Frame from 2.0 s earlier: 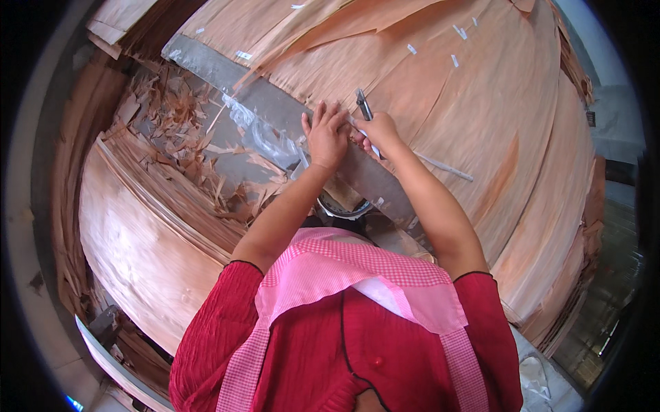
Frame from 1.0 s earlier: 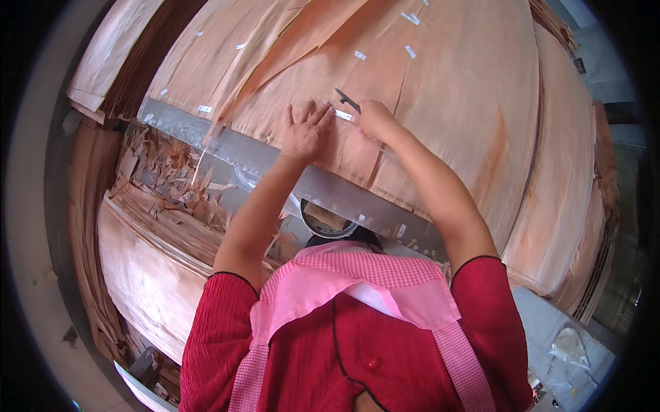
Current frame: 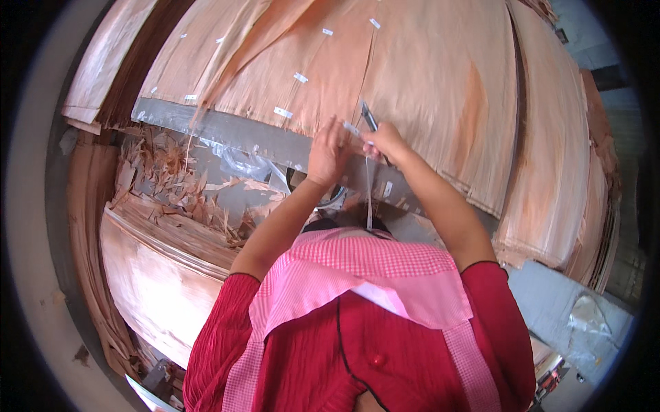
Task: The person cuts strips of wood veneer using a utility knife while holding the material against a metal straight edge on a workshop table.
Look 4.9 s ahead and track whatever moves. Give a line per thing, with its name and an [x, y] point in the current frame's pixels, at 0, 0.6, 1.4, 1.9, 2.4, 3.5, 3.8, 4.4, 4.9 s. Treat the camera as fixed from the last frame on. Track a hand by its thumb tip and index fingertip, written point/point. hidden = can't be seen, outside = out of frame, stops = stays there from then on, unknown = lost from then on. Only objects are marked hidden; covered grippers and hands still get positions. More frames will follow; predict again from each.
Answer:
black utility knife: [370, 119] [368, 83] [512, 209] [501, 197] [526, 216] [553, 130] [505, 46] [464, 110] [405, 94]
long white tape strip: [368, 170] [373, 148] [497, 225] [490, 213] [494, 228] [544, 142] [517, 78] stops
small veneer piece: hidden hidden hidden hidden [272, 203] [510, 132] [500, 146] [483, 138] [427, 122]
left hand: [353, 150]/[346, 125] [352, 108]/[352, 91] [315, 147]/[295, 130] [310, 132]/[305, 127] [266, 274]/[258, 270] [493, 169]/[491, 157] [488, 188]/[470, 182] [472, 173]/[449, 179] [444, 160]/[428, 167]
right hand: [359, 133]/[361, 137] [354, 88]/[356, 95] [504, 211]/[504, 212] [492, 197]/[492, 198] [520, 211]/[518, 210] [548, 132]/[545, 129] [503, 55]/[500, 52] [475, 118]/[468, 115] [415, 94]/[411, 93]

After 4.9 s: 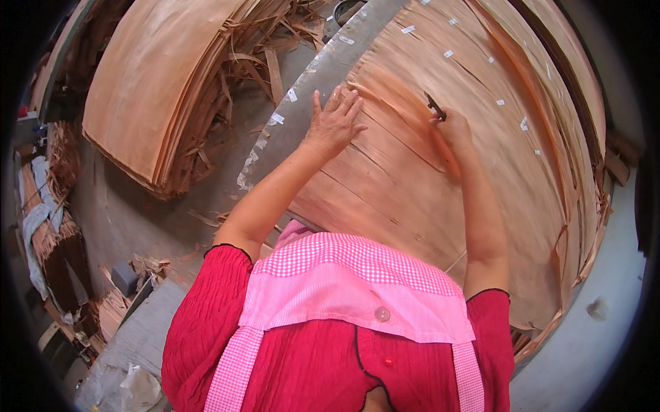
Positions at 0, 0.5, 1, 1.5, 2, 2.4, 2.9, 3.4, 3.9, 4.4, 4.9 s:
black utility knife: [435, 108] [433, 108] [370, 97] [348, 89] [402, 120] [357, 81] [353, 79] [409, 134] [529, 191] [479, 215] [409, 154]
long white tape strip: [457, 261] [457, 261] [457, 261] [457, 261] [457, 261] [457, 261] [457, 261] [457, 261] [457, 261] [469, 260] [396, 138]
small veneer piece: [407, 118] [405, 104] [416, 110] [414, 109] [416, 106] [418, 107] [419, 110] [417, 115] [518, 153] [519, 244] [519, 244]
left hand: [363, 127]/[360, 101] [364, 128]/[360, 101] [363, 127]/[360, 101] [351, 117]/[343, 95] [352, 102]/[355, 92] [354, 105]/[354, 89] [351, 104]/[355, 89] [354, 103]/[355, 92] [356, 107]/[354, 96] [356, 108]/[364, 95] [365, 118]/[374, 105]
right hand: [435, 120]/[436, 118] [431, 112]/[433, 111] [371, 110]/[370, 109] [358, 99]/[351, 86] [403, 123]/[394, 110] [370, 90]/[366, 81] [364, 87]/[360, 78] [409, 139]/[415, 121] [519, 194]/[519, 196] [465, 225]/[470, 229] [393, 148]/[393, 152]

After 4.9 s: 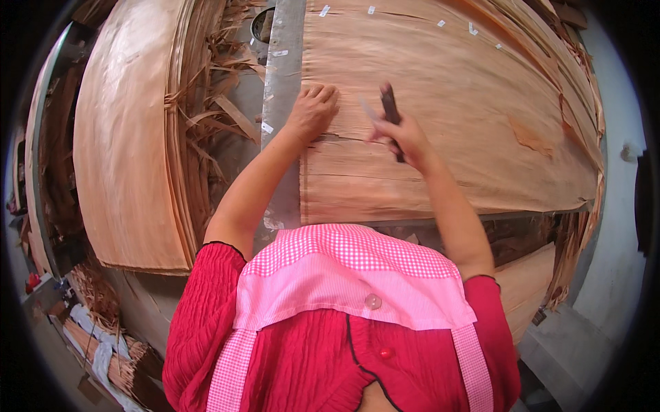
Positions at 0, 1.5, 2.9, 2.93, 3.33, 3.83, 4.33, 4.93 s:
black utility knife: [392, 118] [338, 122] [467, 264] [472, 262] [528, 233] [508, 51] [513, 26] [606, 139]
long white tape strip: [375, 122] [321, 118] hidden hidden hidden hidden hidden hidden
long veneer strip: [495, 23] [495, 23] [495, 23] [495, 23] [495, 23] [530, 35] [486, 26] [592, 113]
left hand: [336, 109]/[337, 93] [301, 102]/[321, 91] [452, 178]/[462, 162] [462, 172]/[472, 155] [510, 135]/[512, 132] [236, 164]/[224, 156] [399, 173]/[400, 156] [484, 185]/[477, 152]
right hand: [376, 122]/[378, 124] [322, 116]/[319, 123] [464, 274]/[464, 272] [465, 270]/[463, 268] [521, 234]/[517, 232] [515, 56]/[510, 49] [522, 41]/[509, 31] [610, 125]/[606, 117]

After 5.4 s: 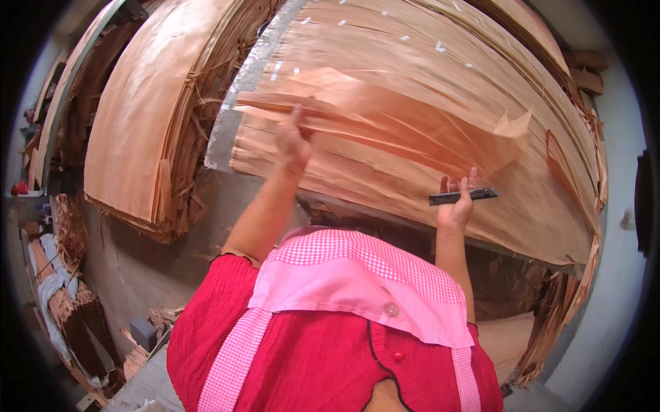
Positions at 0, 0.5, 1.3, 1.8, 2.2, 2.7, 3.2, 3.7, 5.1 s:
black utility knife: [462, 196] [516, 164] [468, 210] [474, 208] [363, 148] [368, 149] [364, 148] [364, 148] [351, 144]
long veneer strip: [392, 122] [405, 111] [370, 156] [359, 158] [352, 154] [346, 153] [351, 152] [346, 149] [354, 150]
left hand: [298, 108]/[305, 102] [281, 114]/[278, 114] unknown
right hand: [468, 177]/[476, 169] [508, 148]/[516, 140] [456, 204]/[461, 197] [462, 205]/[466, 201] [349, 150]/[347, 147] [353, 146]/[354, 138] [349, 147]/[350, 137] [349, 148]/[349, 138] [342, 154]/[343, 149]

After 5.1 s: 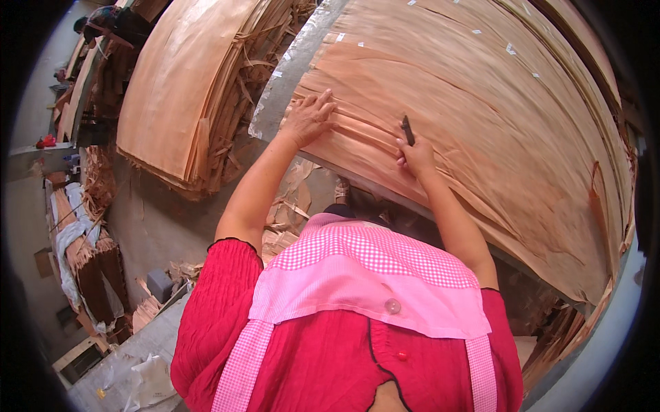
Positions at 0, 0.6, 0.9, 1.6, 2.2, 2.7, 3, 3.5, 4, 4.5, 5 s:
black utility knife: [408, 134] [374, 241] [370, 269] [335, 230] [350, 249] [362, 259] [418, 259] [337, 250] [405, 222] [344, 150] [369, 128]
white tape strip: hidden hidden [322, 226] hidden hidden [338, 260] [333, 266] [327, 240] [379, 201] [323, 142] [355, 117]
long veneer strip: [412, 142] [434, 155] [402, 145] [410, 141] [409, 138] [415, 139] [420, 146] [404, 136] [418, 140] [403, 125] [409, 127]
left hand: [333, 127]/[333, 105] [326, 113]/[340, 104] [320, 113]/[336, 110] [322, 108]/[339, 106] [322, 101]/[336, 101] [319, 101]/[333, 100] [323, 107]/[340, 106] [323, 106]/[340, 105] [326, 112]/[340, 108] [322, 112]/[335, 109] [345, 111]/[358, 104]
right hand: [399, 143]/[399, 138] [364, 245]/[364, 239] [356, 261]/[362, 252] [316, 242]/[323, 227] [334, 262]/[340, 256] [346, 257]/[346, 258] [403, 254]/[405, 255] [324, 239]/[321, 243] [389, 202]/[390, 201] [333, 137]/[332, 143] [358, 115]/[355, 122]

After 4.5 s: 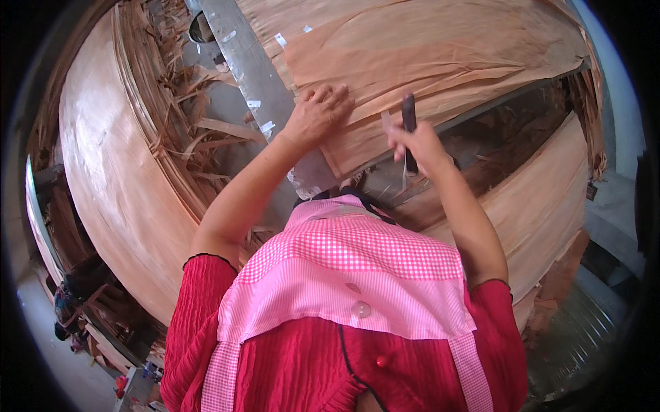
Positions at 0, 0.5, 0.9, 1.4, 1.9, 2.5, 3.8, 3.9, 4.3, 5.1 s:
black utility knife: [409, 129] [387, 92] [387, 91] [379, 103] [334, 88] [343, 107] [349, 119] [350, 119] [354, 120] [373, 119]
white tape strip: [394, 139] [371, 94] [373, 97] [368, 119] [318, 97] [322, 107] [326, 118] [327, 118] stops
left hand: [343, 116]/[350, 103] [356, 97]/[361, 81] [358, 102]/[362, 86] [330, 113]/[331, 99] [315, 120]/[312, 107] [316, 118]/[314, 88] [312, 133]/[328, 120] [311, 133]/[327, 119] [311, 137]/[320, 114] [319, 140]/[323, 119]
right hand: [389, 127]/[389, 132] [367, 90]/[370, 97] [367, 91]/[370, 97] [365, 114]/[363, 114] [315, 90]/[315, 96] [325, 107]/[324, 113] [330, 124]/[332, 123] [331, 125]/[333, 123] [336, 126]/[337, 125] [358, 127]/[357, 121]

